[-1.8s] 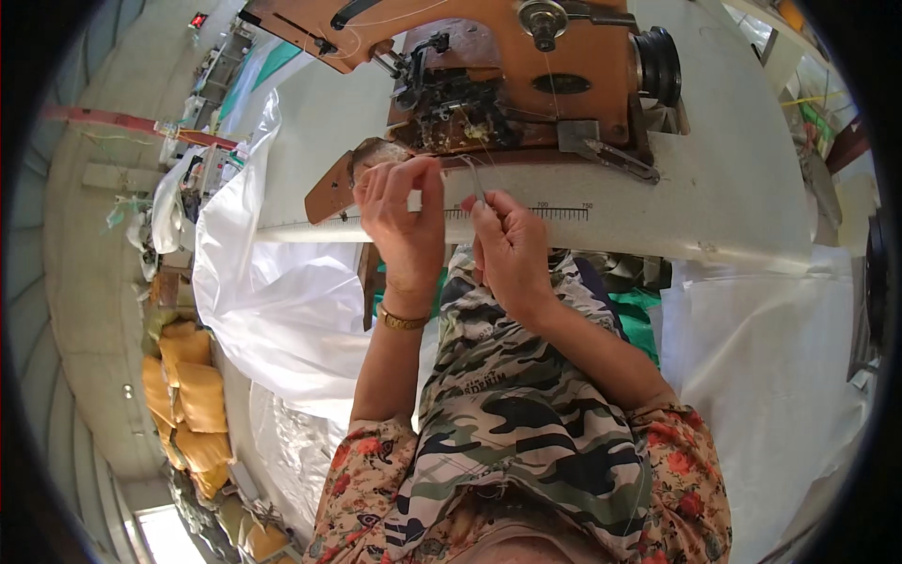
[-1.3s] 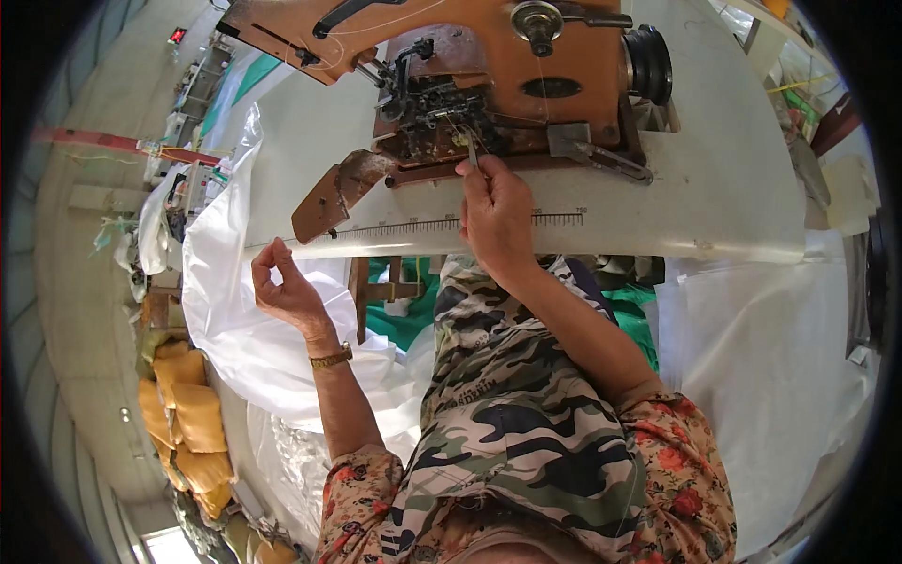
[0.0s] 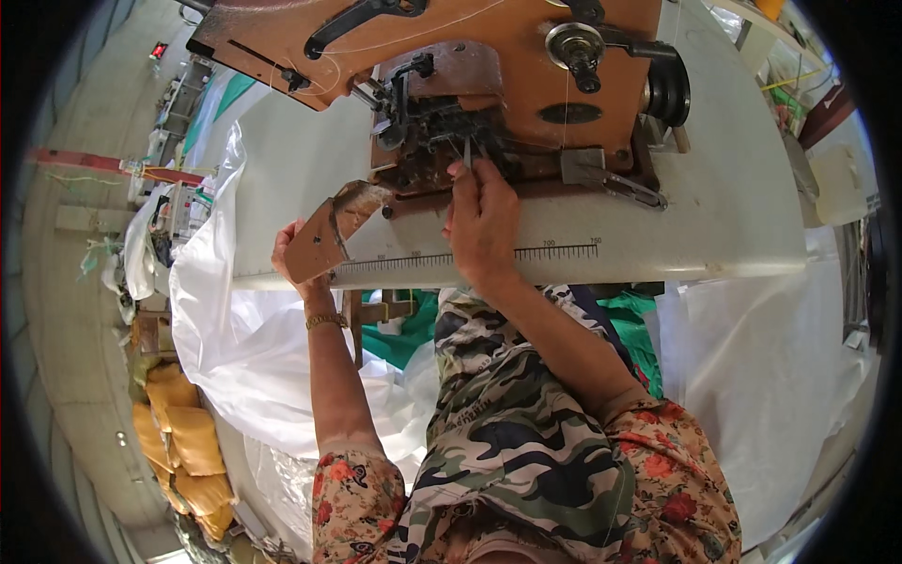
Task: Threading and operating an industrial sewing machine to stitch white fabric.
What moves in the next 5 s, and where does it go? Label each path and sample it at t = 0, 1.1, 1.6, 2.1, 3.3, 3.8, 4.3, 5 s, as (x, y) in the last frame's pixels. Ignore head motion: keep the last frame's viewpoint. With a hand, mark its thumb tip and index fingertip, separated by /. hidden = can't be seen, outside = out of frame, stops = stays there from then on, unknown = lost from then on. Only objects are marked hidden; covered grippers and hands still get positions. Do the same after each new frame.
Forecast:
curved metal tweezers: (468, 155) (454, 153) stops
right hand: (456, 173)/(452, 182) (446, 171)/(445, 185) (447, 169)/(442, 178) (447, 170)/(443, 177) (445, 168)/(441, 176) (443, 167)/(440, 176) (440, 167)/(434, 176) (439, 167)/(431, 177)

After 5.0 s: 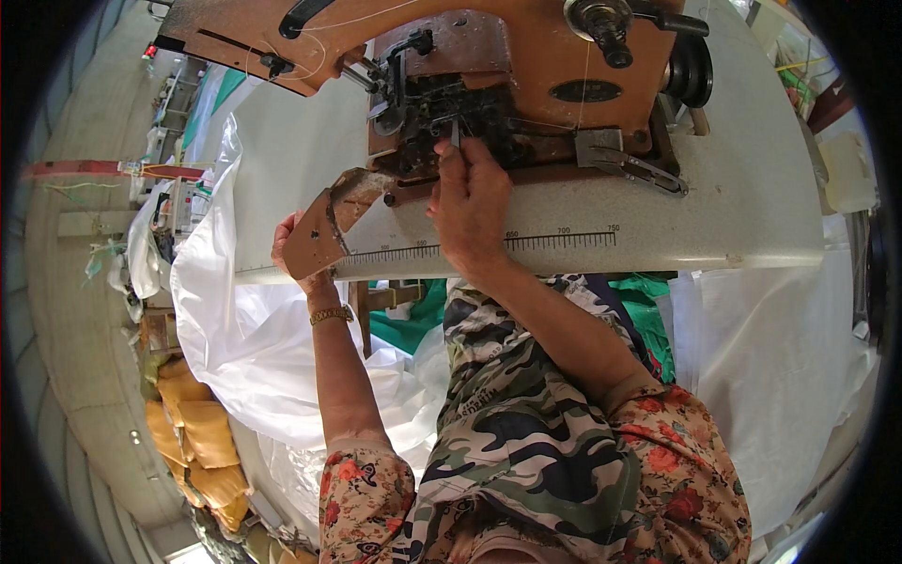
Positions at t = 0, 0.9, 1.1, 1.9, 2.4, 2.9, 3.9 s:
curved metal tweezers: (455, 135) (499, 205) (503, 217) (508, 244) (504, 281) (494, 288) (489, 303)
left hand: (300, 213)/(302, 216) (402, 266)/(399, 259) (439, 203)/(449, 194) (472, 201)/(483, 211) (474, 243)/(478, 258) (465, 252)/(469, 269) (464, 261)/(467, 276)
right hand: (444, 151)/(436, 162) (498, 233)/(486, 243) (505, 250)/(497, 253) (515, 273)/(512, 264) (506, 306)/(499, 303) (502, 314)/(491, 317) (503, 316)/(484, 328)

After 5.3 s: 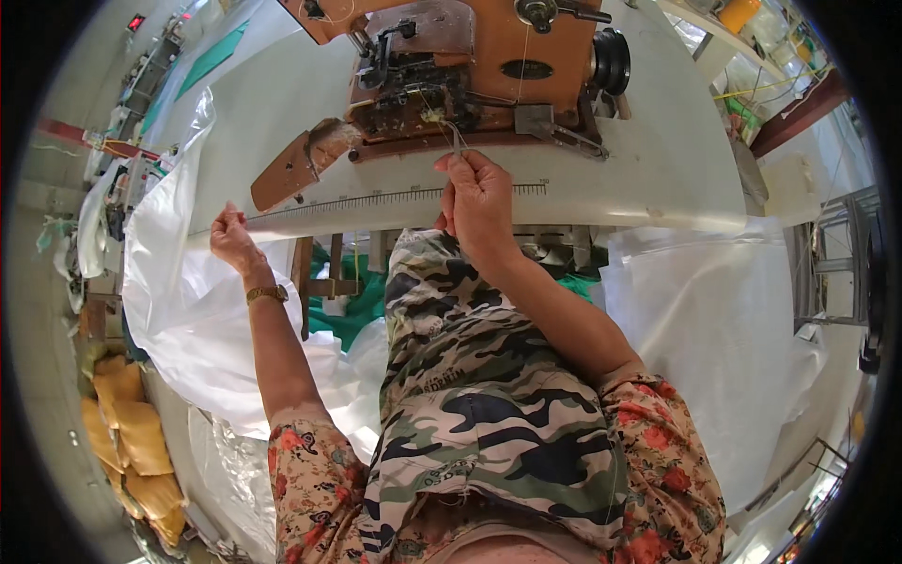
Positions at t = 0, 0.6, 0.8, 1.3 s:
curved metal tweezers: (458, 144) (450, 112) (439, 106) (433, 99)
left hand: (230, 201)/(236, 206) (254, 172)/(254, 181) (252, 172)/(256, 182) (246, 173)/(253, 185)
right hand: (457, 157)/(437, 174) (442, 126)/(425, 137) (434, 119)/(418, 127) (427, 110)/(412, 118)

